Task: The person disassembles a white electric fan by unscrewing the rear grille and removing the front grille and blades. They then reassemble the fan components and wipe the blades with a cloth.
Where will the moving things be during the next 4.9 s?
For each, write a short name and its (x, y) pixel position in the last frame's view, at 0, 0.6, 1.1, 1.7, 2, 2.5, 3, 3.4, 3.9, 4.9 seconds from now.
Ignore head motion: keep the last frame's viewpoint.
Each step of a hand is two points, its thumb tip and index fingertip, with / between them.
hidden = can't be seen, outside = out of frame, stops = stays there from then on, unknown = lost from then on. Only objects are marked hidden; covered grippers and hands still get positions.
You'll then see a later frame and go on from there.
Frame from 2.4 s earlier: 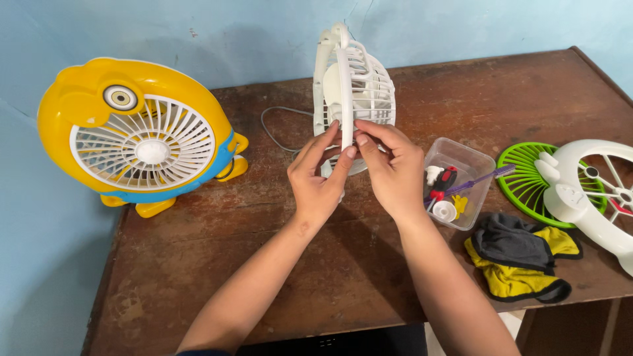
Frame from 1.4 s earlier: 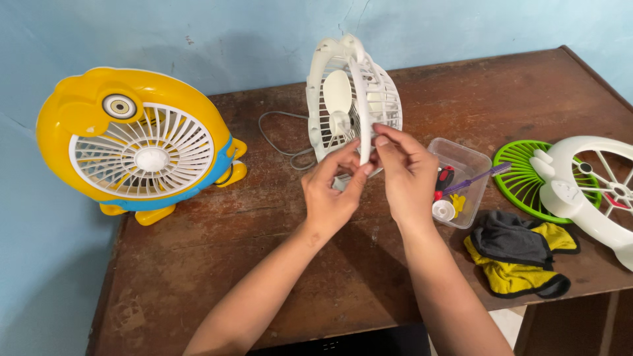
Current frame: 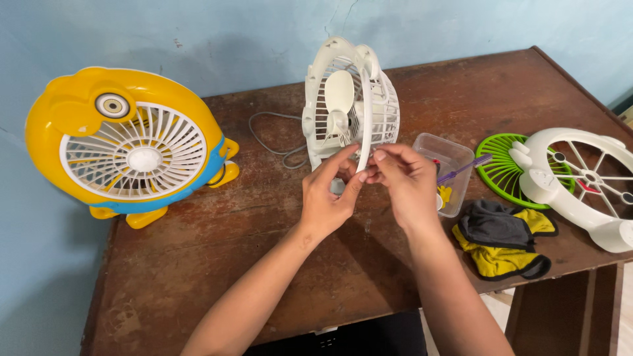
white electric fan: (350, 107) (382, 127) (360, 128) (340, 138) (341, 143) (338, 138) (340, 138) (341, 135) (348, 132) (346, 126)
left hand: (363, 174)/(357, 144) (355, 187)/(370, 170) (328, 188)/(352, 178) (336, 214)/(346, 197) (317, 198)/(322, 198) (369, 205)/(375, 198) (374, 192)/(392, 175) (367, 192)/(380, 187) (342, 203)/(355, 196) (339, 187)/(349, 180)
right hand: (380, 155)/(375, 151) (434, 155)/(421, 155) (452, 147)/(410, 151) (392, 178)/(382, 183) (419, 151)/(423, 155) (403, 156)/(412, 153) (402, 163)/(404, 158) (396, 176)/(395, 168) (376, 196)/(380, 190) (373, 180)/(370, 170)

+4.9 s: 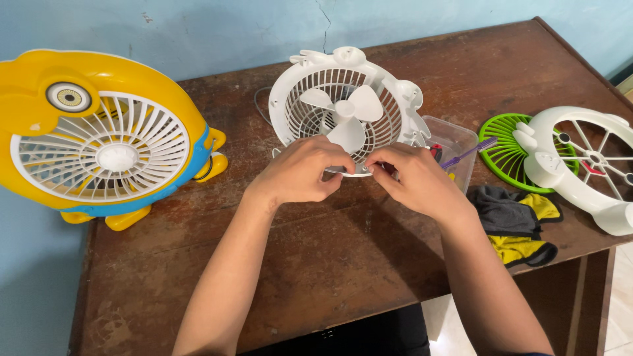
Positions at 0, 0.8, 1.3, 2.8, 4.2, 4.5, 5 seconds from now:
white electric fan: (343, 113) (341, 112) (343, 115) (336, 112) (392, 48) (401, 42) (391, 34)
left hand: (337, 180)/(347, 173) (337, 179)/(347, 170) (336, 177)/(341, 174) (323, 188)/(323, 177) (380, 136)/(386, 111) (368, 137)/(374, 119) (295, 117)/(302, 100)
right hand: (373, 172)/(369, 161) (385, 180)/(379, 175) (346, 207)/(327, 191) (397, 172)/(394, 141) (433, 51)/(436, 52) (444, 56)/(472, 19) (337, 112)/(331, 100)

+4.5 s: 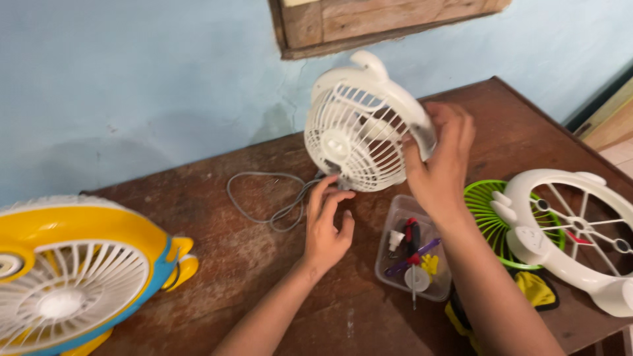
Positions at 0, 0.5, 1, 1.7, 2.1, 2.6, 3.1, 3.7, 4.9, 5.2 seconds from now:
white electric fan: (366, 127) (348, 118) (318, 137) (361, 114) (380, 109) (386, 115) (375, 118) (367, 122) (361, 116) (361, 116)
left hand: (347, 213)/(351, 196) (272, 191)/(277, 173) (277, 159)/(265, 132) (319, 143)/(315, 111) (332, 138)/(330, 122) (341, 142)/(323, 120) (327, 145)/(317, 130) (313, 146)/(308, 136) (266, 187)/(276, 174) (278, 193)/(284, 173)
right hand: (412, 137)/(433, 105) (311, 193)/(303, 182) (318, 180)/(314, 165) (378, 157)/(413, 111) (396, 157)/(431, 111) (405, 150)/(447, 107) (391, 148)/(426, 107) (382, 145)/(413, 101) (351, 208)/(340, 195) (348, 209)/(317, 180)

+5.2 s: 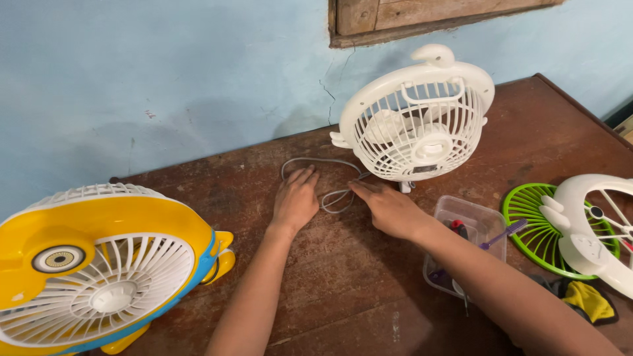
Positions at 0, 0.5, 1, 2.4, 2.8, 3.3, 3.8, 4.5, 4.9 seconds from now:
white electric fan: (415, 119) (415, 119) (415, 119) (415, 119) (415, 119) (420, 106) (407, 127) (350, 175) (327, 191)
left hand: (308, 192)/(315, 172) (311, 195)/(321, 182) (309, 197)/(319, 179) (425, 238)/(439, 235) (400, 184)/(406, 165) (415, 116)/(403, 79) (366, 117)/(367, 95) (347, 264)/(319, 209) (275, 258)/(258, 220)
right hand: (382, 211)/(352, 181) (373, 202)/(360, 182) (363, 201)/(351, 188) (470, 240)/(462, 231) (462, 186)/(468, 158) (462, 89)/(476, 65) (430, 114)/(424, 124) (327, 199)/(323, 192) (296, 264)/(283, 232)

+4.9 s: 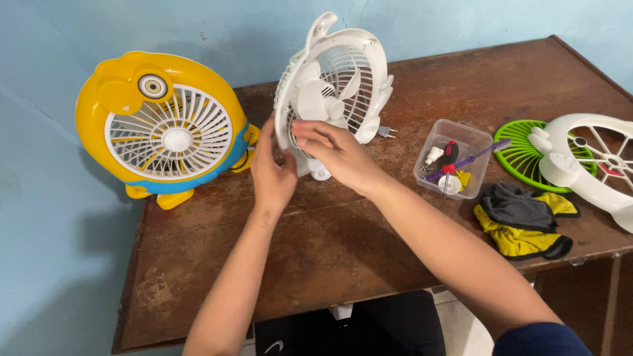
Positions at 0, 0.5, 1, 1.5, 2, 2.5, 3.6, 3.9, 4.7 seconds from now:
white electric fan: (331, 97) (333, 114) (327, 113) (334, 110) (312, 101) (317, 106) (314, 129) (327, 124) (342, 119)
left hand: (287, 154)/(277, 117) (269, 138)/(263, 108) (264, 149)/(256, 129) (273, 152)/(271, 134) (284, 143)/(239, 117) (248, 126)/(252, 124) (232, 136)/(234, 131) (253, 129)/(252, 125) (281, 155)/(273, 140)
right hand: (301, 143)/(294, 125) (404, 123)/(423, 96) (396, 127)/(398, 122) (418, 140)/(419, 123) (384, 122)/(409, 80) (379, 141)/(384, 109) (363, 113)/(360, 100) (406, 87)/(388, 89) (398, 148)/(404, 130)

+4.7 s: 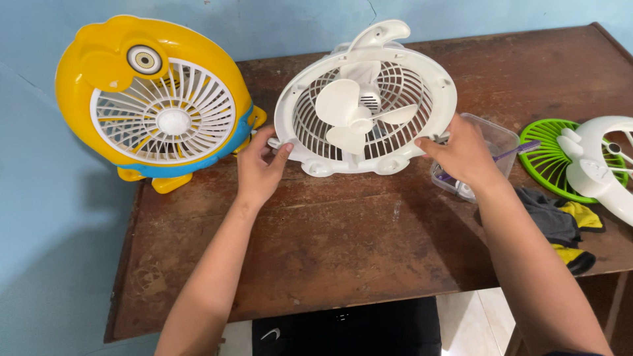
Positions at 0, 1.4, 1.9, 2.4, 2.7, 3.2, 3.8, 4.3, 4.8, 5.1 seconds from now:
gray and yellow cloth: (556, 225) (559, 235) (494, 237) (326, 138) (340, 132) (339, 120) (348, 123) (341, 121) (343, 149) (343, 118)
left hand: (291, 144)/(283, 126) (515, 244)/(552, 225) (474, 239)/(497, 211) (314, 147)/(336, 122) (365, 168)/(366, 132) (338, 146)/(357, 124) (342, 136)/(363, 103) (352, 130)/(365, 108) (336, 152)/(350, 134) (337, 129)/(355, 96)
right hand: (420, 143)/(428, 123) (517, 248)/(538, 224) (489, 227)/(509, 211) (391, 127)/(387, 99) (385, 140)/(372, 92) (385, 132)/(375, 118) (381, 138)/(376, 123) (378, 136)/(378, 127) (388, 129)/(371, 113) (378, 138)/(380, 128)

